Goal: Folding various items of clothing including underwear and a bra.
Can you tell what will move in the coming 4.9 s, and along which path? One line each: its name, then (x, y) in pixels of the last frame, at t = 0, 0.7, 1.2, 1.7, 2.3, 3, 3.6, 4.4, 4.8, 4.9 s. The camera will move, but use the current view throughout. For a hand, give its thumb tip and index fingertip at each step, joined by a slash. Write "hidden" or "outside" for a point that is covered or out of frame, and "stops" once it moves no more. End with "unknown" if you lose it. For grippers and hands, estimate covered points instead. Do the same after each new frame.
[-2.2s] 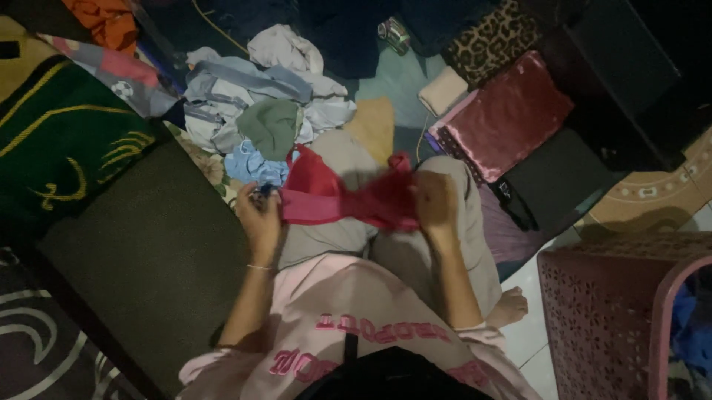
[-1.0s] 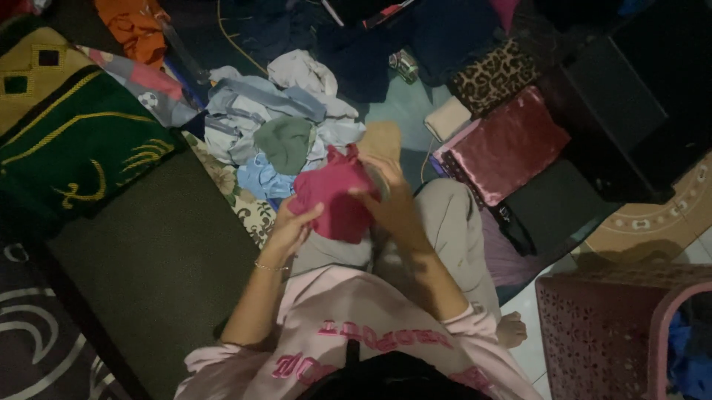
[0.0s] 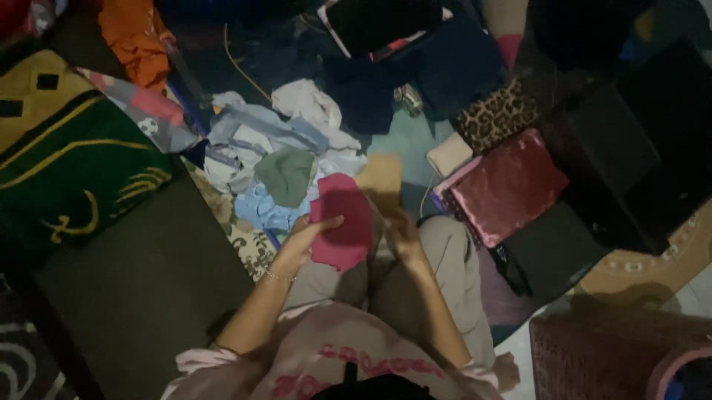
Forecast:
light blue boxer briefs: (267, 129) (267, 129) (238, 136) (273, 188) (310, 202) (351, 230) (336, 212) (368, 220) (373, 216) (383, 214)
left hand: (342, 220)/(342, 212) (370, 63)/(361, 48) (297, 161)/(290, 147) (299, 134)/(315, 114) (306, 160)/(313, 148) (331, 181)/(331, 166) (294, 232)/(281, 224) (286, 215)/(281, 214) (286, 193)/(280, 165) (289, 181)/(290, 160)
right hand: (390, 225)/(395, 209) (399, 245)/(402, 228) (380, 235)/(375, 222) (351, 191)/(361, 150) (343, 202)/(347, 173) (374, 208)/(379, 190) (385, 225)/(389, 221) (408, 256)/(399, 232) (480, 241)/(479, 233) (483, 230)/(479, 216)

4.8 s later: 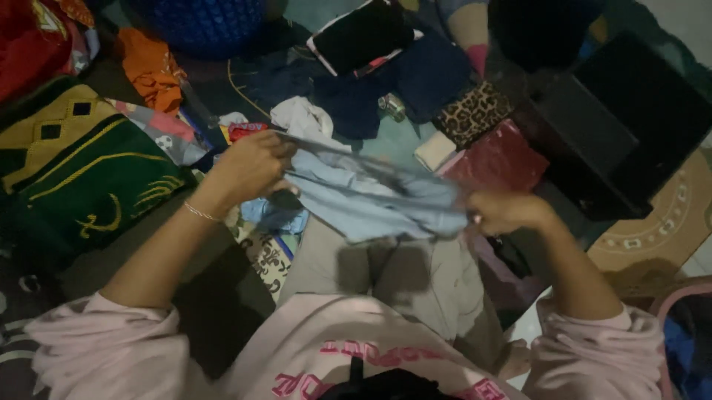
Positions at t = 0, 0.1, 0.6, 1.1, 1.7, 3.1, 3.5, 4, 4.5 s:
light blue boxer briefs: (373, 194) (380, 189) (367, 155) (401, 175) (354, 203) (343, 204) (350, 206) (357, 213) (352, 213)
left hand: (293, 190)/(286, 165) (295, 178)/(294, 160) (246, 103)/(232, 94) (323, 94)/(311, 77) (335, 278)/(352, 249) (314, 186)/(303, 186) (316, 169)/(310, 159) (329, 214)/(335, 200) (331, 216)/(309, 205)
right hand: (478, 223)/(477, 216) (479, 211)/(474, 199) (485, 175)/(505, 165) (424, 268)/(424, 264) (351, 277)/(356, 270) (370, 176)/(373, 173) (382, 169)/(383, 165) (387, 204)/(385, 200) (382, 192)/(376, 195)

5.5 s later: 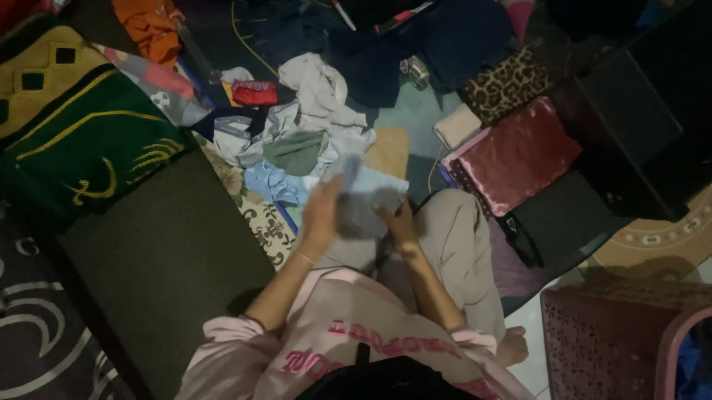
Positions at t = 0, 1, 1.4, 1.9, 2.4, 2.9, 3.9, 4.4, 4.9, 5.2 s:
light blue boxer briefs: (367, 198) (368, 203) (357, 200) (354, 196) (352, 196) (354, 198) (352, 206) (353, 195) stops
left hand: (332, 201)/(336, 179) (334, 200)/(341, 189) (328, 209)/(340, 183) (326, 214)/(341, 191) (343, 210)/(348, 185) (348, 220)/(336, 196) (335, 226)/(332, 206) (327, 203)/(328, 187) (334, 206)/(332, 190) (331, 207)/(340, 185)
right hand: (378, 207)/(385, 192) (366, 215)/(379, 196) (360, 208)/(356, 196) (350, 222)/(341, 207) (349, 226)/(348, 219) (352, 213)/(349, 190) (367, 211)/(370, 193) (363, 204)/(371, 191) (369, 200)/(371, 193) (360, 203)/(362, 199)

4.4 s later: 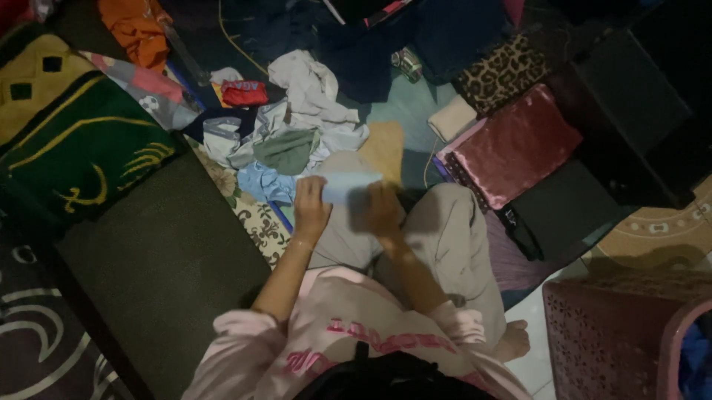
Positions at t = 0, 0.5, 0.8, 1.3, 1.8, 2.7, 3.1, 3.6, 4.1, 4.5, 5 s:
light blue boxer briefs: (348, 188) (350, 186) (346, 187) (362, 150) (430, 125) (434, 106) stops
white underwear: (323, 110) (323, 110) (323, 110) (323, 110) (323, 110) (397, 151) (388, 141) (358, 186) (361, 186) (359, 184) (359, 180)
left hand: (325, 197)/(324, 181) (331, 200)/(329, 183) (329, 200)/(336, 178) (319, 185)/(313, 162) (315, 142)/(316, 130) (389, 145)/(390, 109) (301, 162)/(309, 147) (309, 235)/(310, 222) (322, 228)/(314, 217) (335, 224)/(325, 214) (302, 187)/(312, 182)
right hand: (360, 197)/(368, 183) (367, 193)/(368, 186) (357, 196)/(359, 191) (384, 165)/(387, 145) (407, 163)/(407, 147) (444, 106)/(441, 95) (480, 157)/(477, 149) (417, 224)/(413, 213) (412, 213)/(415, 204) (406, 200)/(415, 195) (413, 202)/(406, 194)

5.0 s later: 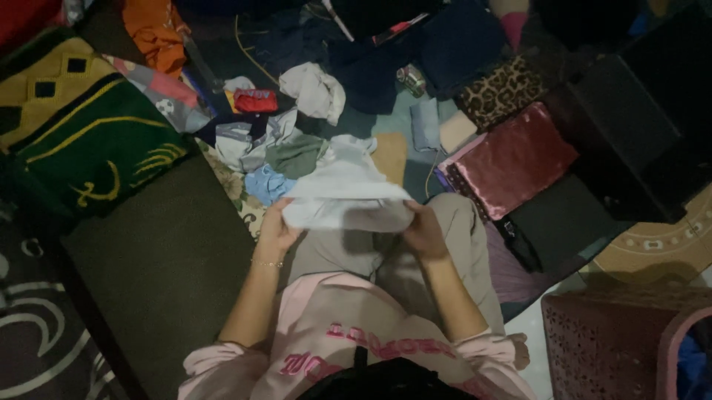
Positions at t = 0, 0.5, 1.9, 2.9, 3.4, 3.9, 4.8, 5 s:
white underwear: (348, 191) (350, 191) (377, 164) (341, 210) (344, 192) (346, 202) (351, 197) (354, 213)
left hand: (292, 196)/(301, 192) (306, 225)/(302, 219) (293, 169)/(279, 165) (285, 245)/(288, 226) (302, 219)/(310, 206) (306, 200)/(297, 199) (312, 167)/(309, 159) (304, 211)/(312, 208)
right hand: (399, 214)/(393, 206) (402, 244)/(414, 224) (508, 173)/(517, 162) (393, 239)/(388, 218) (386, 232)/(383, 228) (402, 197)/(399, 195) (392, 173)/(392, 171) (405, 196)/(401, 188)

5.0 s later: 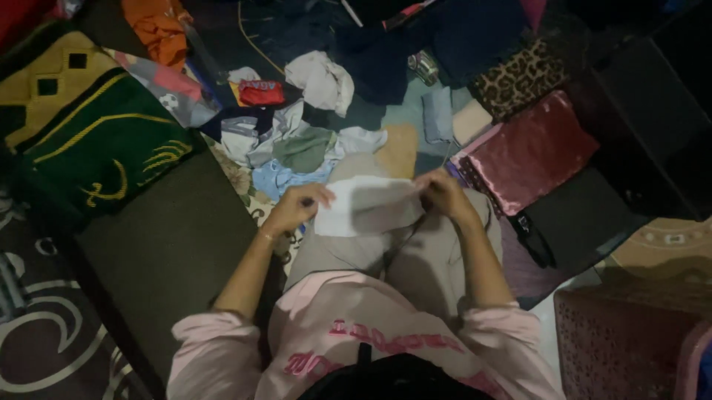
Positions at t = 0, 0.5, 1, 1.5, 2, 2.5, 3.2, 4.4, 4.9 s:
white underwear: (367, 206) (368, 215) (368, 208) (349, 207) (347, 206) (360, 215) (362, 211) (354, 219) (354, 219)
left hand: (317, 204)/(325, 201) (359, 207)/(358, 183) (339, 215)/(326, 211) (308, 201)/(303, 183) (321, 205)/(319, 189) (325, 228)/(348, 197) (350, 224)/(347, 202) (345, 222)/(345, 209) (338, 218)/(343, 211)
right hand: (420, 188)/(415, 181) (366, 202)/(370, 180) (408, 184)/(417, 177) (392, 206)/(397, 209) (389, 214)/(387, 214) (392, 215)/(389, 222) (374, 223)/(384, 210) (367, 240)/(374, 245) (365, 239)/(371, 242)

